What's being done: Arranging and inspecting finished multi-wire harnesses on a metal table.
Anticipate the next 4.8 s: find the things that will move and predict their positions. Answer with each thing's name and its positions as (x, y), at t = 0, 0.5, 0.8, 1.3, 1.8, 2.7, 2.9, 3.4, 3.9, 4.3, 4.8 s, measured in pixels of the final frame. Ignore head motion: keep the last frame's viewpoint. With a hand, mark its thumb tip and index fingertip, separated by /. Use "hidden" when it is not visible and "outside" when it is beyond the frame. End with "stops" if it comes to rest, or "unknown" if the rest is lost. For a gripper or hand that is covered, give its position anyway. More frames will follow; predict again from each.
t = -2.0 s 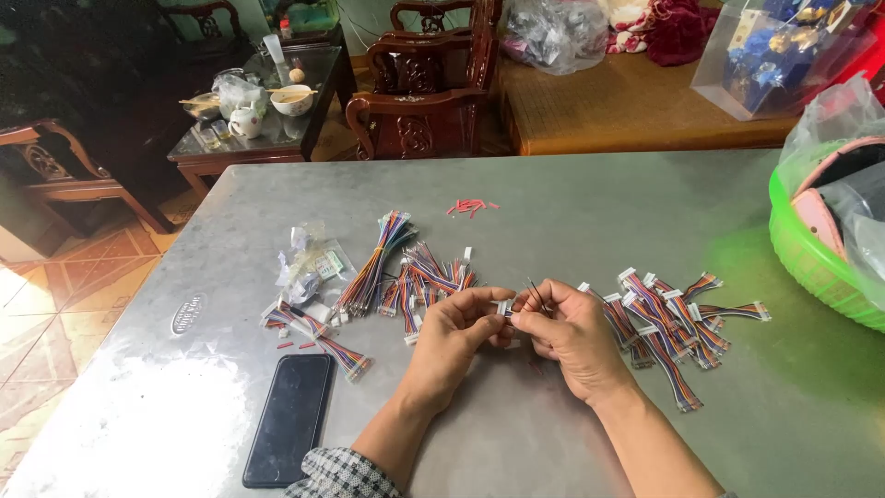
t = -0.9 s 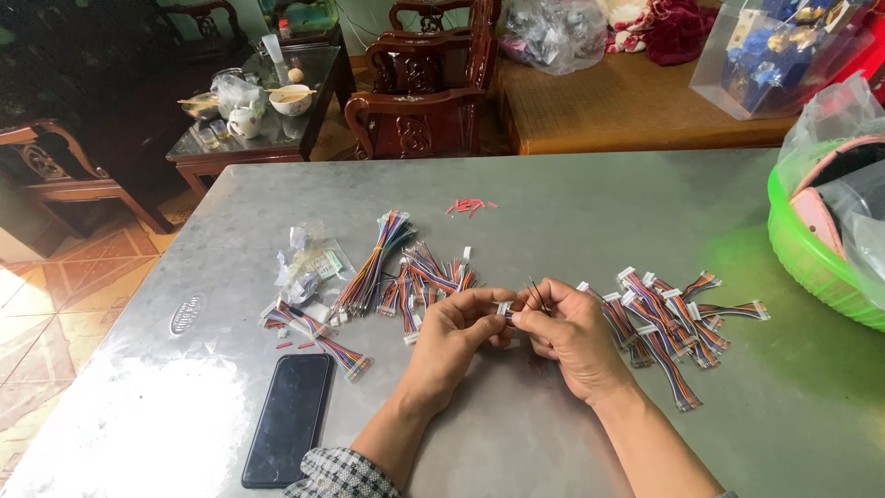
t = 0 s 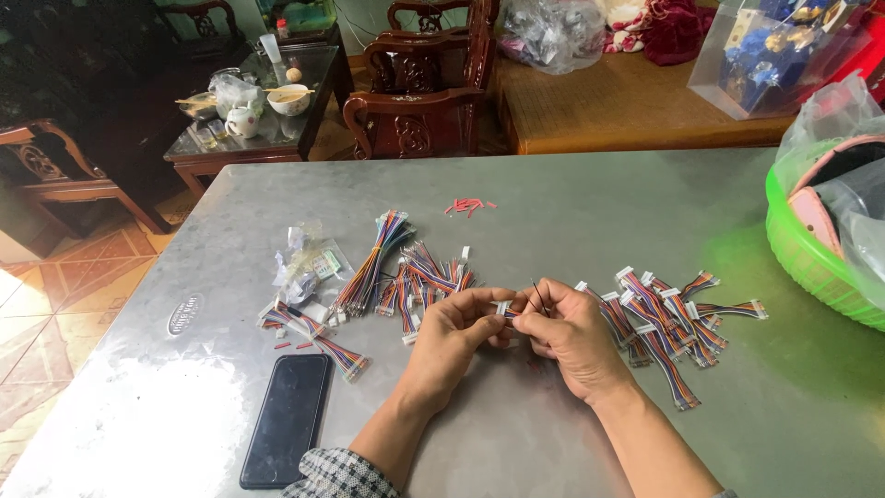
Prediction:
multicolored wire harness with white connector: (517, 313) (518, 313) (516, 312) (516, 312) (516, 312) (515, 314) (515, 313) (511, 314) (509, 314) (591, 290) hidden
left hand: (504, 319)/(513, 293) (507, 321)/(515, 296) (504, 321)/(512, 295) (502, 304)/(509, 303) (505, 316)/(515, 293) (498, 316)/(511, 299) (496, 315)/(511, 299) (501, 316)/(518, 301) (499, 315)/(518, 303) (435, 299)/(450, 272) (451, 303)/(458, 292)
right hand: (513, 323)/(526, 322) (511, 320)/(522, 317) (519, 306)/(525, 304) (506, 319)/(515, 318) (514, 319)/(525, 319) (521, 299)/(528, 303) (521, 298)/(530, 304) (520, 317)/(530, 325) (514, 312)/(521, 317) (578, 290)/(583, 289) (538, 307)/(542, 312)

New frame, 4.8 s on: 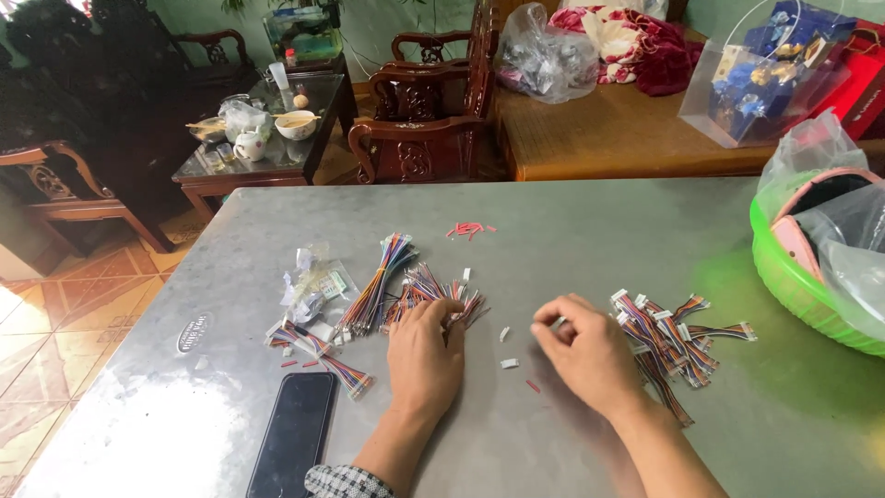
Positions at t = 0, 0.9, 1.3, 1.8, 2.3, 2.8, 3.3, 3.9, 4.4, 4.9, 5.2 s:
short multicolored wire set: (431, 307) (532, 320) (533, 323) (519, 311) (543, 317) (535, 316) (532, 324) (522, 329) (528, 322) (534, 324) (526, 327)
small white connector housing: (509, 364) hidden hidden hidden hidden (497, 324) (496, 322) (501, 330) stops
left hand: (454, 324)/(461, 314) (508, 345)/(509, 311) (520, 345)/(508, 310) (506, 333)/(499, 309) (515, 368)/(513, 362) (493, 323)/(499, 317) (494, 324)/(500, 310) (493, 330)/(505, 321) (505, 331)/(510, 319) (502, 342)/(512, 316) (499, 341)/(510, 317)
right hand: (538, 328)/(542, 334) (518, 325)/(518, 340) (519, 321)/(522, 330) (530, 308)/(527, 300) (531, 311)/(534, 320) (520, 331)/(523, 326) (508, 338)/(513, 334) (505, 336)/(510, 342) (513, 332)/(518, 331) (517, 343)/(524, 337) (508, 345)/(518, 341)

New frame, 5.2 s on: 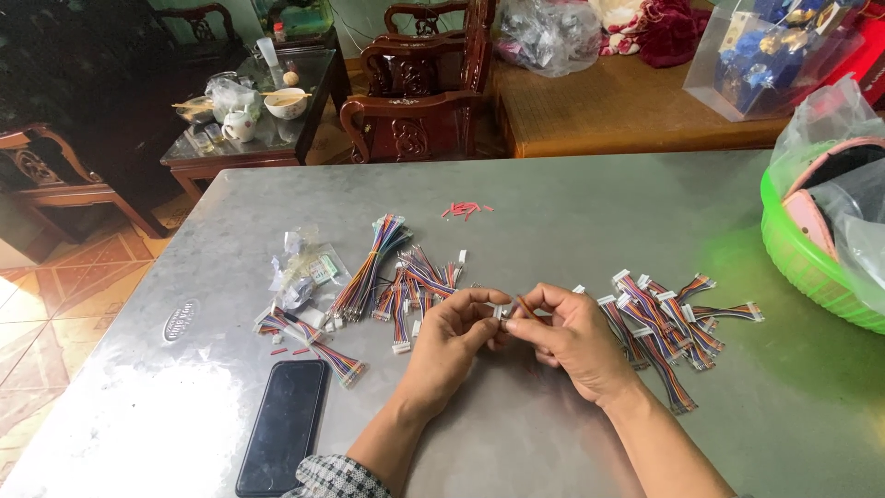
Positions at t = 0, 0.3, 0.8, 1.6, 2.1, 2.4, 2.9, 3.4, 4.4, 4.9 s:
left hand: (494, 323)/(505, 299) (494, 320)/(501, 302) (505, 314)/(509, 300) (499, 323)/(507, 302) (504, 323)/(507, 304) (501, 327)/(506, 300) (502, 325)/(507, 302) (504, 308)/(505, 317) (502, 326)/(510, 305) (503, 309)/(506, 318)
right hand: (504, 327)/(514, 323) (504, 321)/(515, 326) (512, 319)/(521, 317) (515, 321)/(522, 321) (513, 325)/(524, 320) (514, 327)/(523, 322) (517, 323)/(524, 320) (513, 322)/(526, 322) (518, 317)/(529, 322) (512, 323)/(525, 325)

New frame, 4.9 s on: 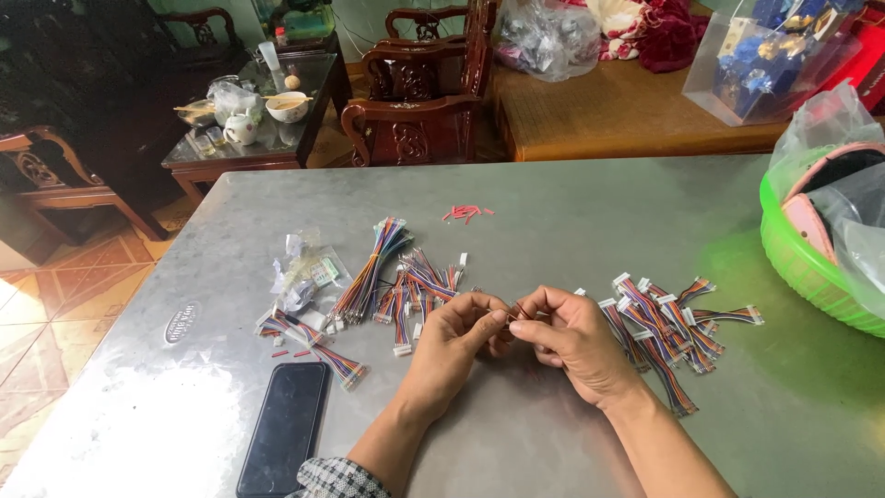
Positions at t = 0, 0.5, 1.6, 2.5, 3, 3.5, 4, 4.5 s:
left hand: (503, 312)/(507, 321) (506, 326)/(514, 308) (507, 323)/(515, 314) (502, 331)/(515, 313) (504, 313)/(507, 322) (504, 323)/(518, 315) stops

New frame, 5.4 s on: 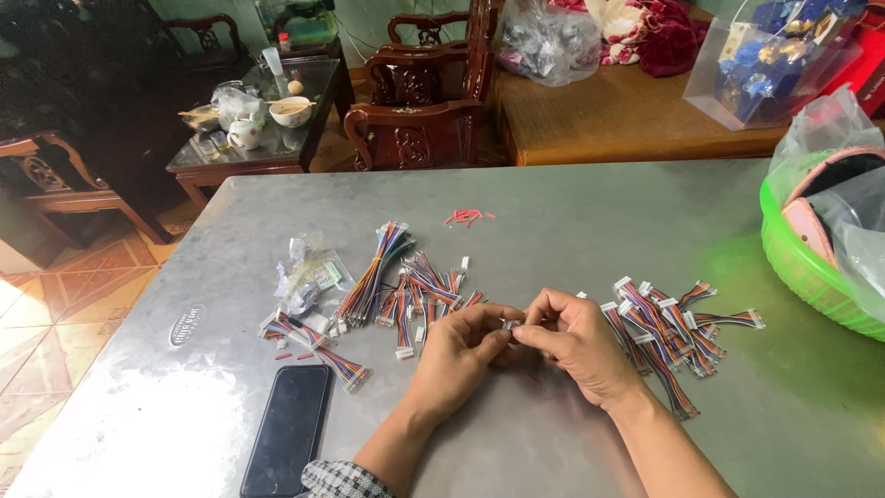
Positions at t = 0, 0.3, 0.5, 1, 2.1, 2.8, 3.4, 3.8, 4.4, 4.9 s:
short multicolored wire set: (517, 329) (575, 303) (571, 307) (609, 319) stops
short multicolored wire set: hidden hidden hidden (407, 302) (526, 286) (515, 304) (542, 299) (541, 297) (529, 303) (529, 306)
small white connector housing: (507, 326) (557, 293) (554, 298) (594, 294) stops
small white connector housing: hidden (519, 331) (519, 331) (519, 331) (519, 331) hidden hidden hidden (494, 318) (494, 314)
left hand: (505, 333)/(524, 317) (437, 307)/(447, 288) (426, 309)/(423, 296) (403, 333)/(397, 306) (489, 317)/(485, 316) (502, 325)/(508, 342) (476, 349)/(482, 338) (499, 336)/(496, 339) (502, 315)/(504, 314) (499, 317)/(504, 307)
right hand: (516, 329)/(534, 334) (562, 298)/(576, 314) (559, 301)/(566, 300) (513, 328)/(505, 302) (538, 291)/(533, 294) (503, 314)/(511, 336) (535, 288)/(537, 289) (529, 301)/(538, 305) (517, 316)/(521, 308) (507, 319)/(514, 312)

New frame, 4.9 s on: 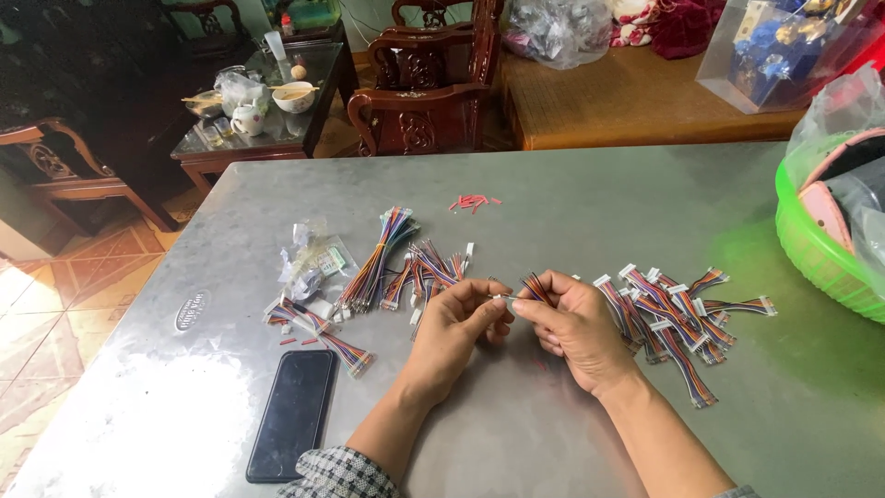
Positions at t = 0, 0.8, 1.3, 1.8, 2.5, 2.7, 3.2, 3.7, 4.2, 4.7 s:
short multicolored wire set: (535, 292) (525, 293) (523, 300) (522, 294) (529, 296) (528, 295) (528, 294) (526, 295) (519, 300) (531, 294)

